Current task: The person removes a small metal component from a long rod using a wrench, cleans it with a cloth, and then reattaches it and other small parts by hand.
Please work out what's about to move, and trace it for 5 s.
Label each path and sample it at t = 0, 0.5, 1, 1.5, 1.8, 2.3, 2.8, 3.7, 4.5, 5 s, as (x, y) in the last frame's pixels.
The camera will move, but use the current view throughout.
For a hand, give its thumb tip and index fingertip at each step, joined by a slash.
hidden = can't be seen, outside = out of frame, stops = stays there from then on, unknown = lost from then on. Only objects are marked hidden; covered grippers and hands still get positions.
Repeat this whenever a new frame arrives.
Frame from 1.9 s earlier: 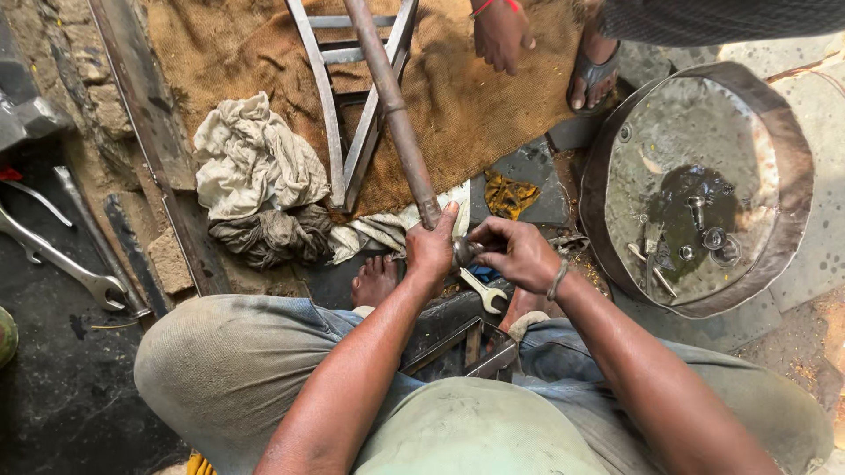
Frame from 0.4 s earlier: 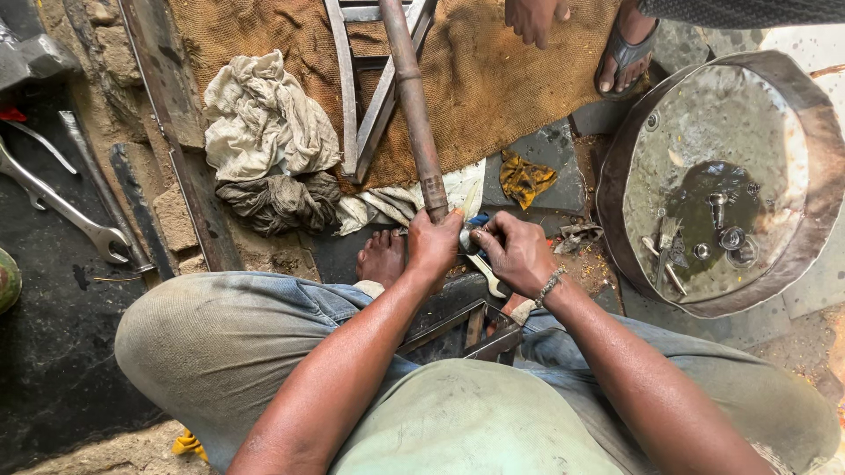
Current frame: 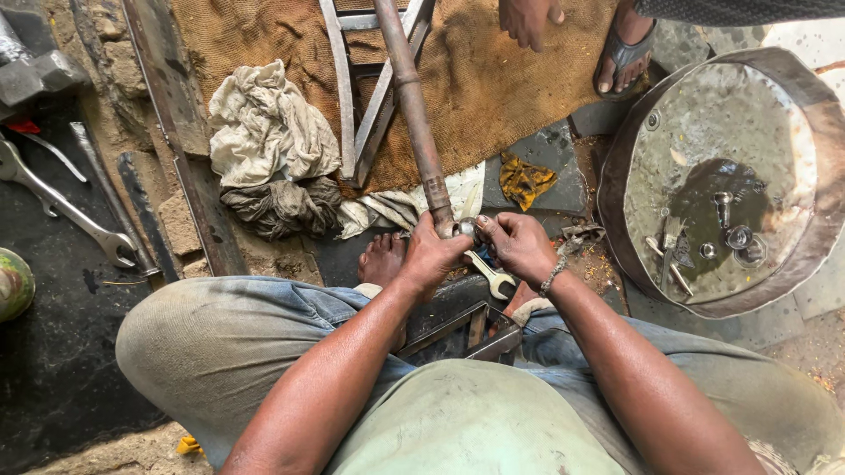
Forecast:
dark round joint cap: (465, 236) (464, 233) (456, 233) (450, 232) (452, 234) (450, 234) (450, 235) (449, 234) (447, 233) (453, 229)
left hand: (472, 237)/(456, 218) (482, 244)/(473, 208) (471, 247)/(465, 217) (469, 250)/(460, 220) (468, 248)/(461, 220) (467, 248)/(461, 221) (465, 249)/(461, 222) (466, 248)/(460, 221) (464, 245)/(457, 223) (462, 232)/(448, 197)
right hand: (480, 219)/(488, 243) (481, 214)/(488, 241) (480, 218)/(480, 223) (476, 228)/(472, 227) (475, 222)/(476, 238) (484, 235)/(479, 229) (471, 222)/(482, 244) (472, 230)/(477, 235) (470, 230)/(477, 231) (467, 223)/(470, 243)

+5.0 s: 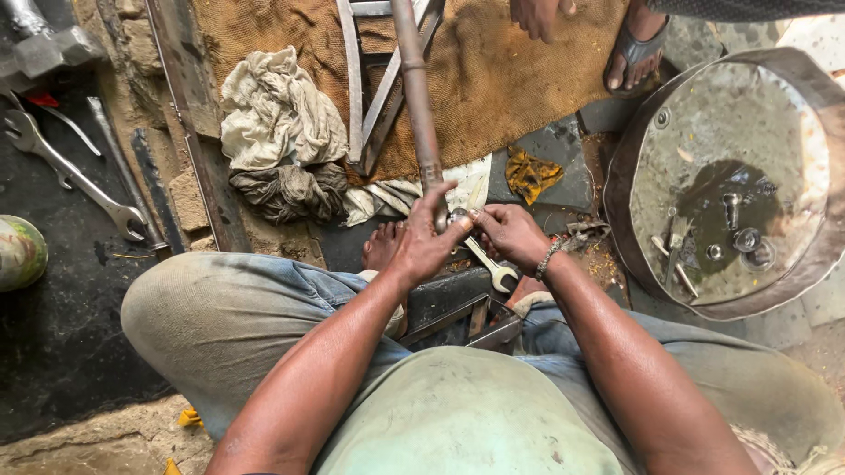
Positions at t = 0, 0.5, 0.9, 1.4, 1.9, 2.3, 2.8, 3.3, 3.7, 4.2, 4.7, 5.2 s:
left hand: (465, 222)/(454, 187) (449, 207)/(447, 212) (454, 205)/(450, 209) (453, 202)/(450, 209) (453, 205)/(450, 212) (462, 204)/(449, 217) (456, 212)/(443, 219) stops
right hand: (471, 213)/(474, 234) (462, 229)/(470, 234) (468, 218)/(475, 230) (466, 225)/(476, 226) (467, 221)/(477, 219) (470, 239)/(474, 223) (477, 215)/(476, 219) (470, 218)/(474, 229) (473, 215)/(475, 226) (474, 216)/(473, 213) (473, 228)/(469, 220) (472, 219)/(474, 229)

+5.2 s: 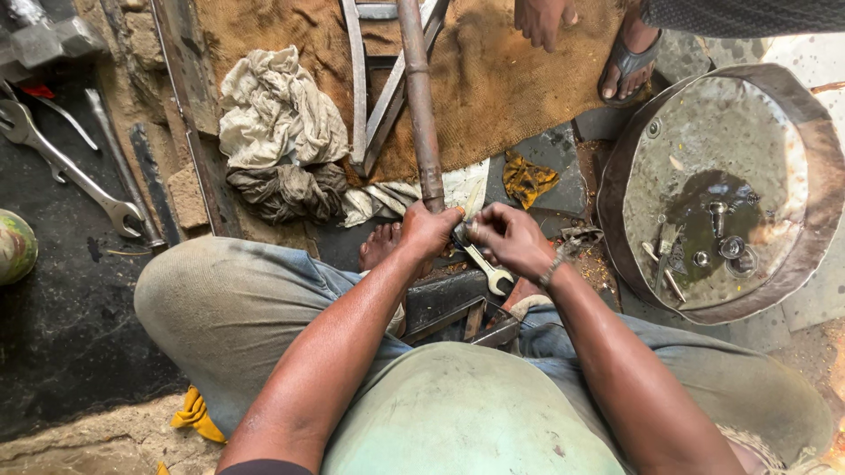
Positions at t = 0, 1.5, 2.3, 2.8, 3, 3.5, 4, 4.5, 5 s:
left hand: (459, 212)/(450, 221) (461, 211)/(449, 218) (463, 207)/(462, 214) (475, 221)/(460, 215) stops
right hand: (474, 221)/(475, 231) (463, 238)/(467, 219) (475, 208)/(480, 221) (476, 212)/(477, 226) (481, 214)/(479, 229) (483, 213)/(479, 227) (483, 218)/(482, 226) (488, 211)/(488, 235) (491, 215)/(485, 199)

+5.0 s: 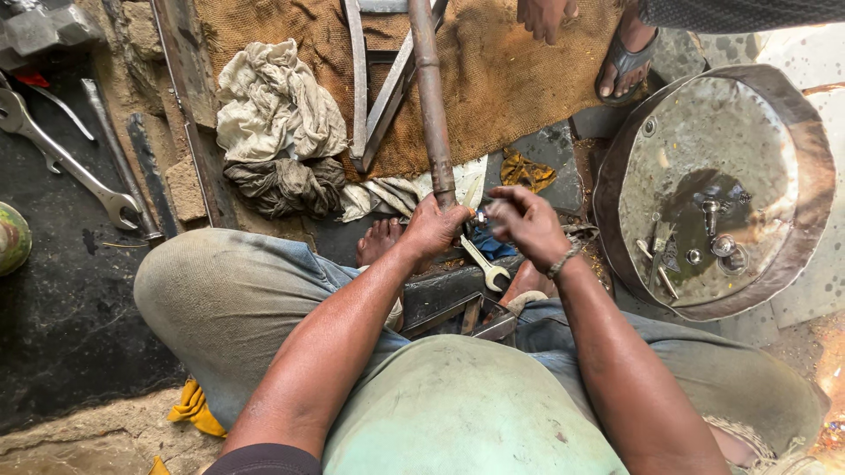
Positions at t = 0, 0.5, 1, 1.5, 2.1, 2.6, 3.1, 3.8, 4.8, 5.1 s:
right hand: (493, 208)/(487, 192) (493, 208)/(487, 203) (482, 216)/(481, 224) (480, 209)/(482, 224) (478, 204)/(490, 235) (472, 206)/(473, 225) (472, 215)/(477, 222) (468, 212)/(466, 229) (477, 212)/(477, 227) (481, 208)/(483, 211)

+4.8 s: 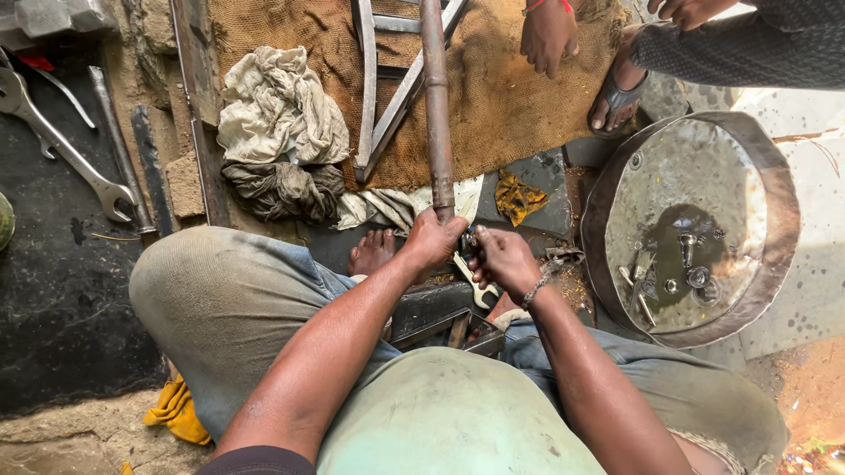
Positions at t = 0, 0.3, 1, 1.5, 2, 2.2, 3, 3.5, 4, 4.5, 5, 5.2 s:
left hand: (463, 223)/(453, 223) (465, 223)/(455, 225) (463, 222)/(455, 228) (463, 220)/(453, 228) (454, 226)/(442, 239) (461, 222)/(451, 236) stops
right hand: (477, 232)/(475, 247) (482, 228)/(483, 231) (484, 234)/(479, 232) (488, 230)/(482, 236) (485, 233)/(480, 232) (484, 238)/(475, 231) (490, 233)/(483, 230) (484, 241)/(480, 238) (486, 248)/(483, 232) (482, 254)/(482, 233) (483, 251)/(480, 230) (488, 245)/(484, 231)

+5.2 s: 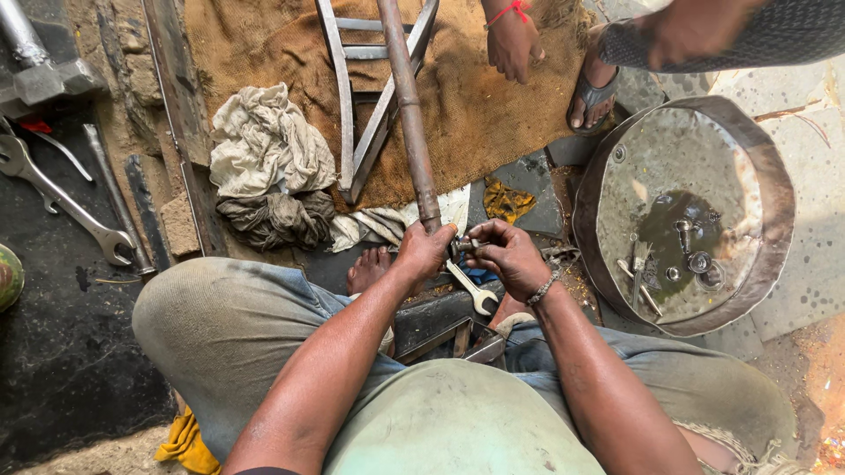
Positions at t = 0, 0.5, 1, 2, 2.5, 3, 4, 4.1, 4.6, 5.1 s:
long rusty steel rod: (415, 132) (416, 133) (413, 133) (412, 137) (406, 135) (391, 139) (391, 111) stops
steel ball stud: (465, 244) (461, 244) (455, 246) hidden hidden hidden (497, 245) (512, 243) (514, 227) (491, 200)
dark round joint cap: (456, 248) (452, 246) (455, 244) (494, 245) (463, 263) (455, 266) (527, 250) (540, 249) (535, 259) (496, 265)
left hand: (454, 228)/(446, 238) (454, 224)/(449, 233) (447, 218)/(453, 228) (444, 219)/(447, 234) (411, 203)/(433, 224) (404, 206)/(426, 224) (467, 217)/(456, 203) (499, 249)/(493, 224) (510, 235)/(512, 223) (497, 210)/(488, 186)
right hand: (477, 247)/(472, 234) (448, 260)/(452, 231) (439, 262)/(453, 235) (492, 237)/(476, 227) (460, 246)/(450, 241) (448, 260)/(438, 243) (510, 254)/(508, 231) (522, 253)/(518, 231) (531, 241)/(533, 237) (500, 254)/(515, 252)

